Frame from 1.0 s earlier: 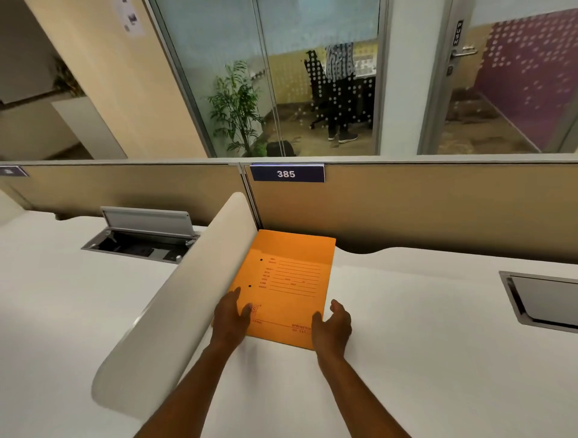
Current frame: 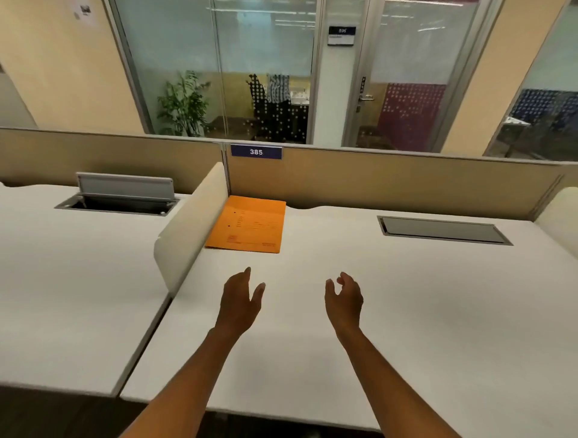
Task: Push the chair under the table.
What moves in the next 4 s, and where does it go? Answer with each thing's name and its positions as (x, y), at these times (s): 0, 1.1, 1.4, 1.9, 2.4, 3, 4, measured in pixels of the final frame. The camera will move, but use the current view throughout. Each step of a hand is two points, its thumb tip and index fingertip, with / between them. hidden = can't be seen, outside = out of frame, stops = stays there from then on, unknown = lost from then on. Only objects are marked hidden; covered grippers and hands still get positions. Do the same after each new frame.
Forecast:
left hand: (261, 285)/(246, 268) outside outside unknown
right hand: (331, 280)/(341, 275) outside outside unknown

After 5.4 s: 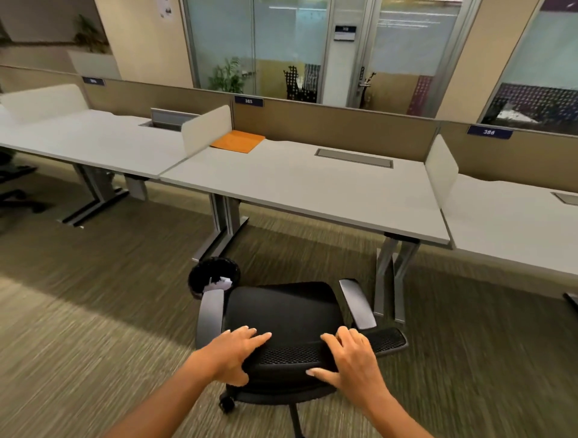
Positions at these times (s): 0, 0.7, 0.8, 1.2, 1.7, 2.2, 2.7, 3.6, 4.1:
black mesh-back office chair: (289, 343) (283, 337) (283, 336) (282, 320) (284, 290) (290, 268) (295, 261) (300, 252) (302, 251)
left hand: (248, 376)/(270, 330) (257, 347)/(232, 329) (257, 342)/(230, 328) (256, 317)/(235, 301) (264, 271)/(248, 261) (274, 238)/(265, 231) (277, 216)/(266, 212) (287, 198)/(277, 196) (292, 198)/(282, 195)
right hand: (309, 377)/(327, 348) (276, 340)/(306, 346) (278, 335)/(308, 346) (276, 310)/(304, 325) (282, 269)/(305, 279) (290, 233)/(308, 245) (301, 215)/(306, 221) (313, 199)/(315, 204) (317, 199)/(319, 204)

